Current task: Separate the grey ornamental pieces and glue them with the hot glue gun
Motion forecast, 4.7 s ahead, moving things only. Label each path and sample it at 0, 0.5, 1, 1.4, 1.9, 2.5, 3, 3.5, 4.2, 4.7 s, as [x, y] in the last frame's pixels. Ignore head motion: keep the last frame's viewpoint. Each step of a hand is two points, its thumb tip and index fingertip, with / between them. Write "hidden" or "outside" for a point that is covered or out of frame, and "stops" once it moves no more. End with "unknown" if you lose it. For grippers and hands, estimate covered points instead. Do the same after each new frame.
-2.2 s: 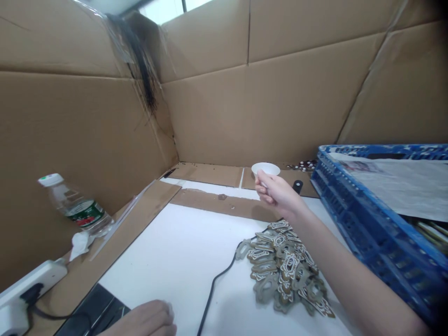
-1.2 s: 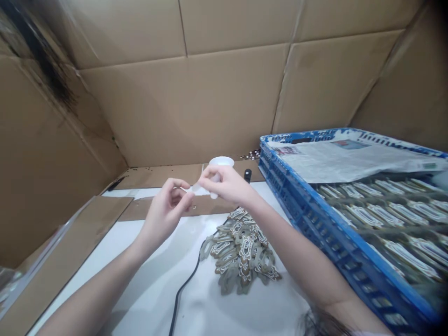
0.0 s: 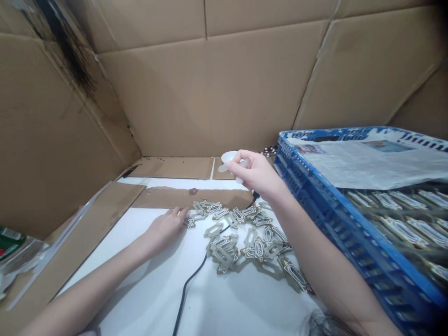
stack of translucent plastic inserts: [239, 168] [231, 174] [229, 174] [224, 179] [224, 185] [226, 178] [221, 184] [216, 187] [214, 188] [210, 191]
grey ornamental frame piece: [189, 220] [193, 189] [204, 180] [199, 179] [203, 181] [170, 182] [164, 186] [158, 192] stops
left hand: [181, 226]/[188, 216] [191, 193]/[193, 195] [199, 185]/[201, 173] [201, 190]/[198, 174] [203, 192]/[200, 178] [170, 183]/[170, 180] [169, 185]/[166, 186] [209, 195]/[205, 205] [202, 190]/[203, 186] [199, 189]/[195, 190]
right hand: [226, 164]/[234, 171] [217, 175]/[218, 183] [214, 173]/[225, 180] [210, 174]/[220, 183] [209, 179]/[222, 186] [222, 160]/[222, 175] [213, 169]/[218, 185] [206, 181]/[213, 194] [203, 189]/[209, 200] [203, 191]/[202, 200]

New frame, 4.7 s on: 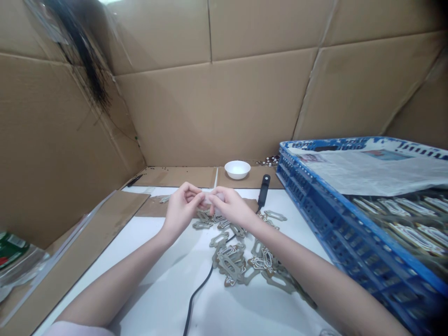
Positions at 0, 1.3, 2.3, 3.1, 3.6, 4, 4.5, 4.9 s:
stack of translucent plastic inserts: [217, 197] [217, 209] [209, 214] [213, 205] [212, 211] [212, 209] [215, 210] [212, 214]
grey ornamental frame piece: [203, 224] [195, 229] [195, 222] [154, 209] stops
left hand: [207, 194]/[203, 196] [195, 230]/[193, 228] [197, 229]/[194, 223] [151, 208]/[151, 205] [192, 217]/[195, 215] [195, 218]/[199, 219] [197, 227]/[195, 223] [199, 226]/[198, 220]
right hand: [210, 197]/[209, 206] [212, 216]/[212, 220] [204, 218]/[212, 221] [205, 206]/[206, 214] [201, 217]/[210, 229] [206, 215]/[214, 224] [208, 217]/[220, 220] [207, 221]/[216, 223]

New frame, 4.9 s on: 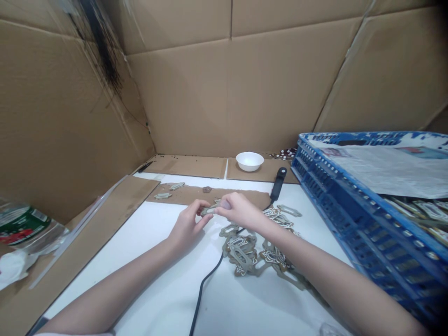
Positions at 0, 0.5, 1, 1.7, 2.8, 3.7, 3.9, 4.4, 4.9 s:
stack of translucent plastic inserts: [224, 203] [233, 191] [237, 185] [228, 194] [235, 187] [236, 187] [233, 190] [228, 197] [228, 200]
grey ornamental frame piece: [211, 208] [194, 199] [187, 197] [178, 193] stops
grey ornamental frame piece: hidden hidden hidden [214, 203] [208, 197] [190, 196] stops
grey ornamental frame piece: hidden hidden hidden hidden [227, 207] [227, 207] [219, 203] [218, 201] [219, 199]
left hand: [210, 215]/[209, 208] [190, 200]/[190, 198] [194, 193]/[197, 190] [214, 209]/[212, 201] [203, 200]/[202, 199] [225, 211]/[226, 208] [215, 204]/[216, 209] [216, 200]/[217, 200] [220, 204]/[217, 201]
right hand: [218, 210]/[227, 213] [223, 194]/[233, 201] [230, 187]/[228, 192] [223, 200]/[222, 201] [225, 188]/[233, 191] [231, 189]/[227, 191] [232, 194]/[228, 194] [226, 202]/[227, 200] [224, 205]/[229, 209]

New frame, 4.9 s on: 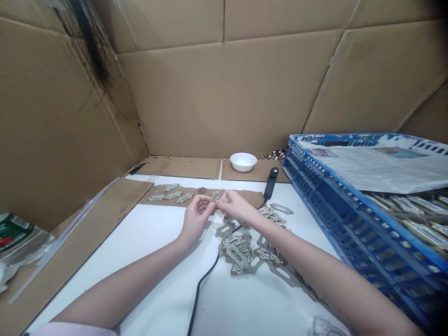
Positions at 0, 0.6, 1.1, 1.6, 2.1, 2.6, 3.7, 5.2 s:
stack of translucent plastic inserts: [223, 200] [231, 188] [233, 181] [237, 179] [235, 182] [235, 183] [223, 193] [227, 186]
grey ornamental frame piece: [215, 199] [202, 202] [165, 208] [173, 210] stops
grey ornamental frame piece: hidden [232, 213] [232, 213] [231, 210] [193, 206] [192, 201] [201, 196] [151, 211]
left hand: [215, 204]/[212, 202] [201, 205]/[203, 203] [172, 202]/[165, 206] [228, 211]/[229, 212] [187, 206]/[190, 209] [187, 203]/[187, 207] [198, 199]/[198, 206] [149, 211]/[146, 213]
right hand: [219, 205]/[224, 209] [224, 190]/[230, 194] [233, 182]/[229, 183] [235, 182]/[235, 180] [231, 183]/[233, 182] [232, 184]/[233, 183] [219, 195]/[220, 198] [221, 185]/[233, 191]

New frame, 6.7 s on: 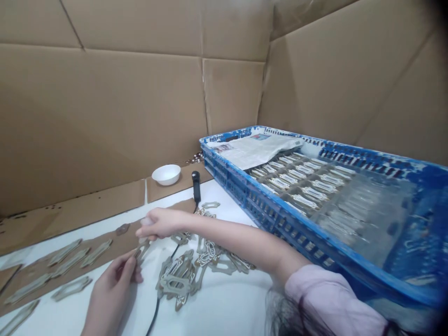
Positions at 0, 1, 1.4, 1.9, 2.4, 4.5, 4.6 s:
stack of translucent plastic inserts: [147, 222] [141, 238] [144, 242] [142, 237] [145, 223] [139, 232] [139, 234]
grey ornamental frame piece: [142, 249] [130, 252] [136, 253] [136, 251] [128, 254] [116, 254] [116, 254]
left hand: [137, 258]/[137, 257] [129, 259]/[137, 272] [131, 259]/[135, 278] [129, 258]/[137, 272] [130, 258]/[134, 258] unknown
right hand: [137, 237]/[154, 240] [139, 250]/[142, 247] [144, 251]/[150, 248] [133, 255]/[144, 238] [140, 223]/[145, 229] [136, 236]/[143, 235] [137, 236]/[142, 238]

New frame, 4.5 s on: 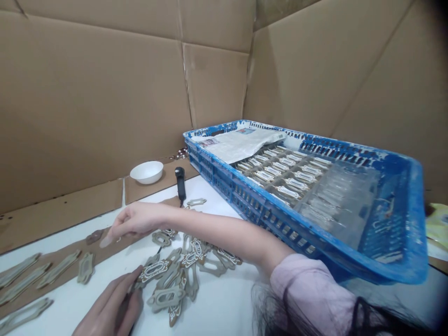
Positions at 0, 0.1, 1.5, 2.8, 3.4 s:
stack of translucent plastic inserts: [109, 239] [109, 242] [109, 248] [103, 236] [117, 245]
grey ornamental frame piece: hidden [150, 270] [93, 277] [73, 275] [73, 275]
grey ornamental frame piece: hidden hidden hidden [150, 269] [104, 266]
right hand: [104, 244]/[113, 242] [105, 244]/[113, 245] [111, 260]/[109, 257] [102, 235]/[99, 247] [112, 262]/[118, 255]

